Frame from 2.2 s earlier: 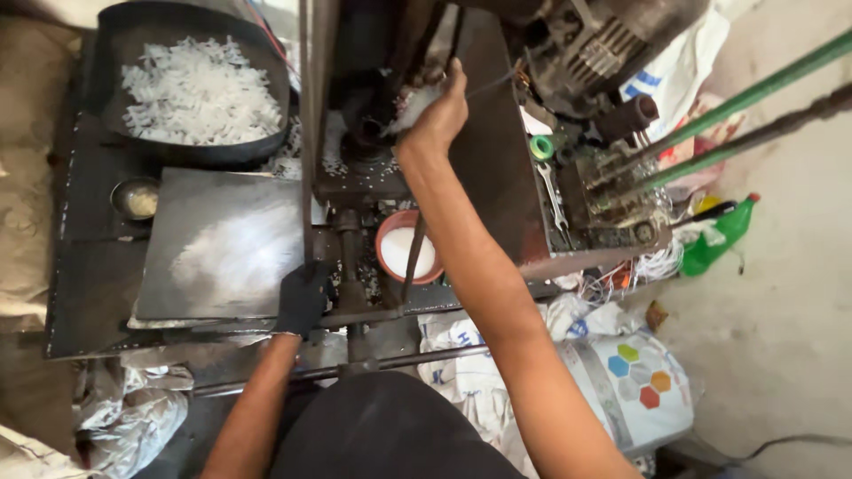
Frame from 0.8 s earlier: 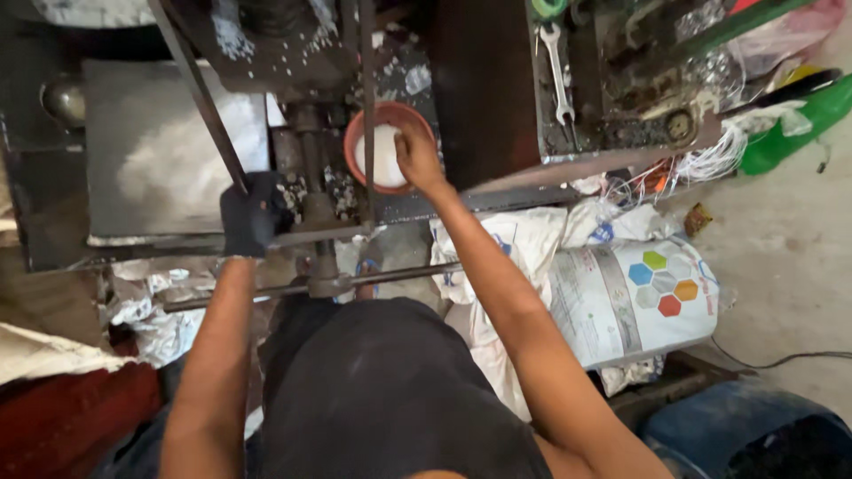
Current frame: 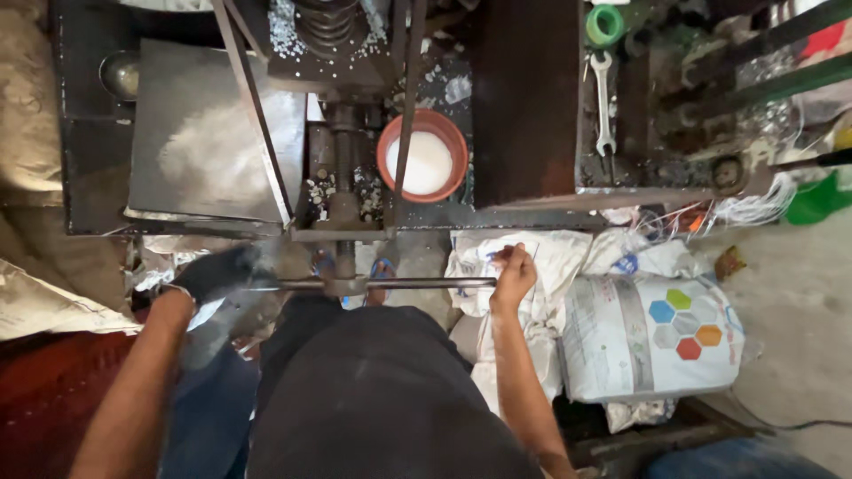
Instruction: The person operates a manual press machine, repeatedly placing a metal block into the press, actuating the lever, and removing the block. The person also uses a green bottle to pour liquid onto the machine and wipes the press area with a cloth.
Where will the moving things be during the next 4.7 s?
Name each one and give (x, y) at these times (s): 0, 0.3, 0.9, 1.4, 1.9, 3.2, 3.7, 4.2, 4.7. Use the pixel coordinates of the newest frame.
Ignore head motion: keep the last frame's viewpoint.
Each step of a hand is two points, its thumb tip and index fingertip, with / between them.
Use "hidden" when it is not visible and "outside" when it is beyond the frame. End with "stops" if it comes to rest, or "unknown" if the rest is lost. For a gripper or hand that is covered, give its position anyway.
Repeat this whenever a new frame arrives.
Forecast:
steel T-bar screw handle: (346, 285) (347, 289) (340, 281) (365, 298) (350, 286) stops
steel mold block with guide pins: hidden hidden hidden hidden hidden (205, 151) (191, 134) (186, 152) (186, 152)
thin steel mold plate: hidden hidden hidden hidden hidden (219, 166) (203, 147) (204, 171) (214, 186)
left hand: (264, 273)/(255, 257) (246, 299)/(238, 294) (253, 282)/(254, 270) (181, 277)/(179, 279) (252, 191)/(261, 193) (212, 173)/(180, 136) (207, 152)/(167, 121) (144, 173)/(159, 176) (182, 239)/(185, 199)
right hand: (520, 246)/(505, 251) (516, 257)/(505, 276) (469, 264)/(445, 293) (200, 269)/(214, 270) (337, 151)/(336, 163) (349, 121)/(360, 119) (411, 144)/(428, 139) (187, 190)/(225, 149) (194, 207)/(233, 155)

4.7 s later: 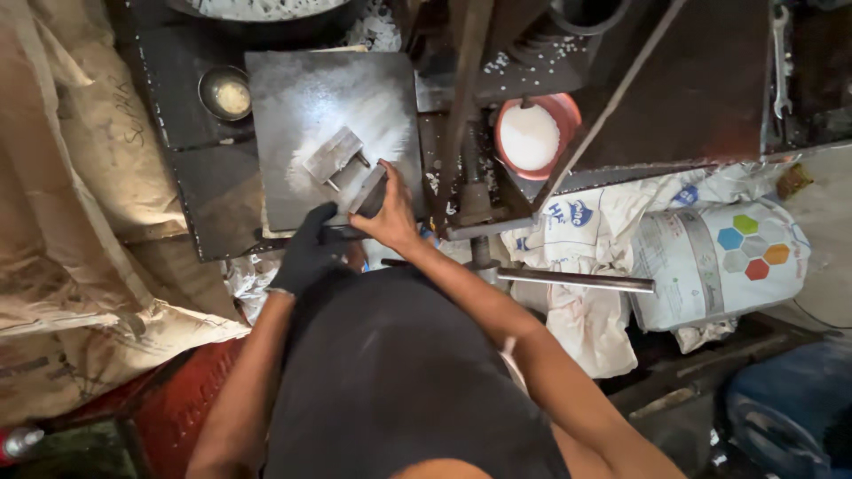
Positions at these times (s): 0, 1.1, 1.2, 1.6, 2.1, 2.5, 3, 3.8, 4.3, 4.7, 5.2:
steel mold block with guide pins: (333, 156) (333, 156) (343, 160) (339, 167) (385, 142) (385, 160) (391, 151) (385, 170) (354, 170) (354, 173) (349, 165)
steel mold insert with core pins: hidden hidden hidden hidden hidden hidden hidden (369, 166) (333, 153) (332, 155) (322, 149)
white molded plastic piece: hidden hidden hidden hidden hidden hidden hidden hidden hidden (362, 184) (390, 176)
left hand: (342, 248)/(333, 207) (386, 114)/(379, 113) (344, 172)/(347, 140) (357, 194)/(334, 145) (388, 190)/(377, 113) (389, 192)/(387, 126) (386, 187)/(389, 120) (363, 201)/(377, 131) (344, 145)/(333, 130) (339, 147)/(329, 134) (293, 161)/(292, 147)
right hand: (350, 215)/(385, 157) (503, 185)/(505, 179) (509, 184)/(510, 173) (500, 172)/(505, 175) (501, 168)/(505, 171) (497, 168)/(501, 170) (496, 171)/(500, 173) (491, 184)/(495, 180) (361, 176)/(361, 183) (372, 193)/(366, 197) (401, 195)/(395, 201)

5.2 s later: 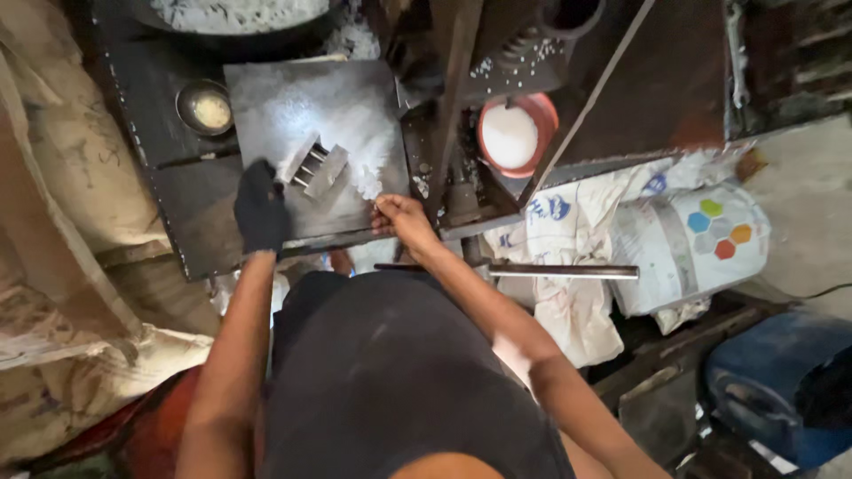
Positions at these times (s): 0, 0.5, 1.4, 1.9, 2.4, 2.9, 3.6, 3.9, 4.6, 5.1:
steel T-bar screw handle: (482, 269) (482, 269) (482, 269) (482, 269) (482, 269) (482, 269) (482, 269) (482, 269) (482, 269) (449, 276)
steel mold block with guide pins: (326, 173) (315, 169) (309, 171) (309, 171) (309, 171) (319, 169) (376, 94) (394, 75) hidden hidden
thin steel mold plate: hidden hidden hidden hidden (354, 188) (335, 178) (380, 106) hidden hidden hidden
left hand: (268, 171)/(266, 158) (331, 199)/(270, 148) (388, 162)/(373, 136) (399, 147)/(390, 131) (300, 211)/(285, 197) (320, 202)/(302, 160) (380, 119)/(364, 78) (389, 105)/(367, 82) (412, 111)/(408, 94) (327, 212)/(331, 209)
right hand: (380, 201)/(374, 207) (330, 129)/(299, 89) (462, 184)/(465, 184) (460, 189)/(463, 186) (397, 210)/(411, 183) (331, 187)/(346, 163) (458, 178)/(462, 173) (459, 175)/(463, 172) (468, 174)/(472, 172) (479, 251)/(490, 244)

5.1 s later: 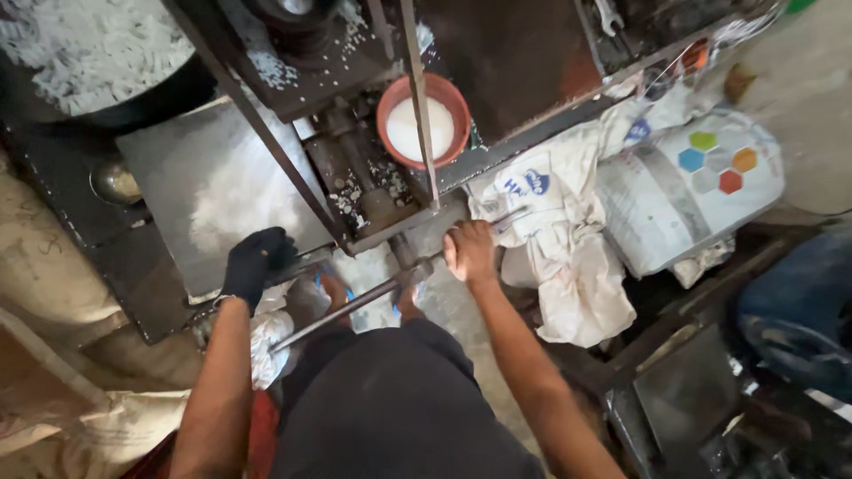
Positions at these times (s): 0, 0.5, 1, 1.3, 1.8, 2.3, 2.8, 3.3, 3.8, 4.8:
steel T-bar screw handle: (413, 274) (432, 274) (419, 280) (432, 273) (442, 269) stops
left hand: (275, 237)/(282, 233) (347, 313)/(356, 300) (339, 324)/(343, 308) (349, 297)/(345, 275) (384, 173)/(390, 172) (373, 183)/(384, 184) (376, 183)/(388, 185) stops
right hand: (438, 242)/(449, 233) (529, 235)/(498, 235) (571, 196)/(546, 206) (576, 172)/(542, 194) (820, 40)/(848, 23) outside outside outside outside outside

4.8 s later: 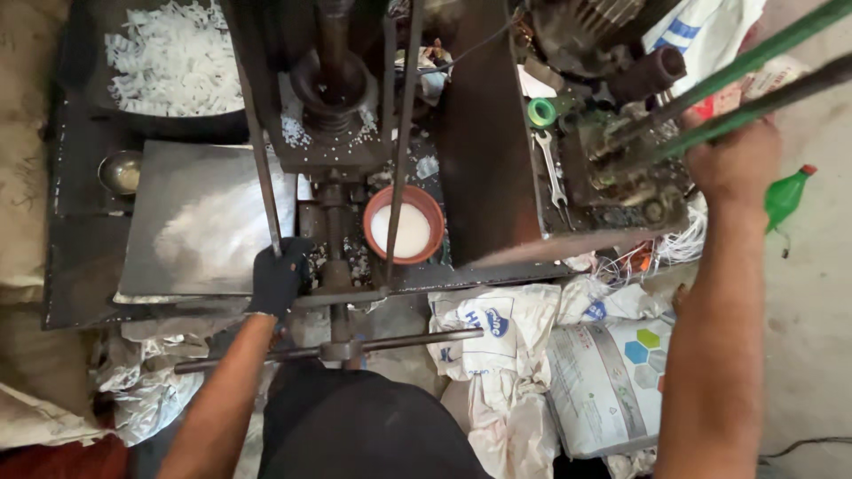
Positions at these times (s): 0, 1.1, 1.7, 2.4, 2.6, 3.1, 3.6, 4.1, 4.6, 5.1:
thin steel mold plate: hidden hidden hidden hidden hidden hidden hidden (191, 229) (194, 231) (212, 253)
left hand: (305, 243)/(312, 252) (251, 357)/(238, 362) (264, 358)/(252, 356) (182, 349)/(184, 347) (176, 339)/(182, 349) (301, 199)/(297, 182) (285, 193)/(276, 170) (180, 241)/(156, 215) (140, 283)/(146, 277) (216, 264)/(210, 243)
right hand: (710, 123)/(708, 145) (516, 302)/(517, 298) (502, 310)/(483, 325) (193, 349)/(201, 351) (188, 346)/(192, 347) (350, 198)/(346, 196) (355, 204)/(350, 205) (232, 258)/(231, 250) (173, 251)/(219, 207) (199, 277)/(212, 253)

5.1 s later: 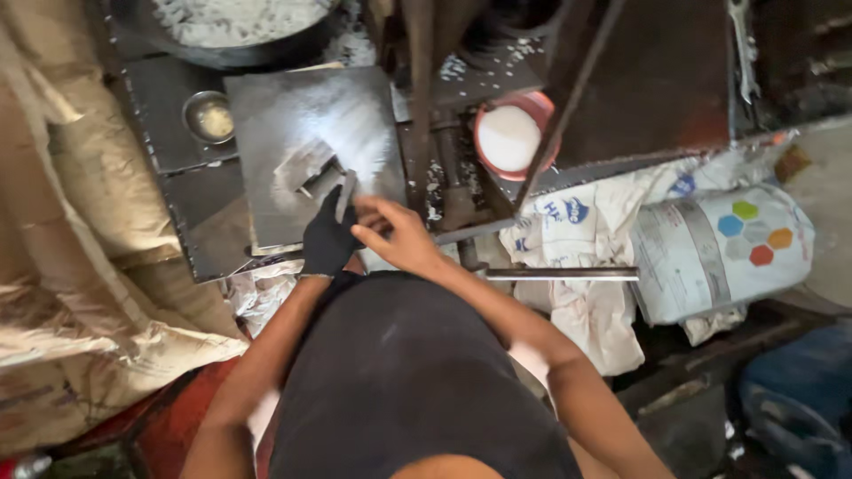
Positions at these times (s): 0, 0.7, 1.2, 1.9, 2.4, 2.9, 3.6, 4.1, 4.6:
steel mold block with guide pins: (304, 166) (304, 166) (307, 177) (328, 200) (371, 187) (374, 175) (379, 194) (368, 191) (364, 180)
left hand: (354, 210)/(338, 185) (402, 113)/(397, 106) (328, 217)/(294, 144) (324, 173)/(337, 145) (376, 218)/(363, 155) (384, 210)/(361, 158) (387, 221)/(366, 161) (376, 218)/(356, 162) (369, 207)/(364, 149)
right hand: (359, 232)/(360, 202) (472, 179)/(476, 175) (470, 185)/(474, 181) (470, 190)/(473, 186) (468, 186)/(472, 184) (472, 189)/(473, 186) (472, 195)/(474, 195) (461, 192)/(465, 195) (470, 183)/(474, 182)

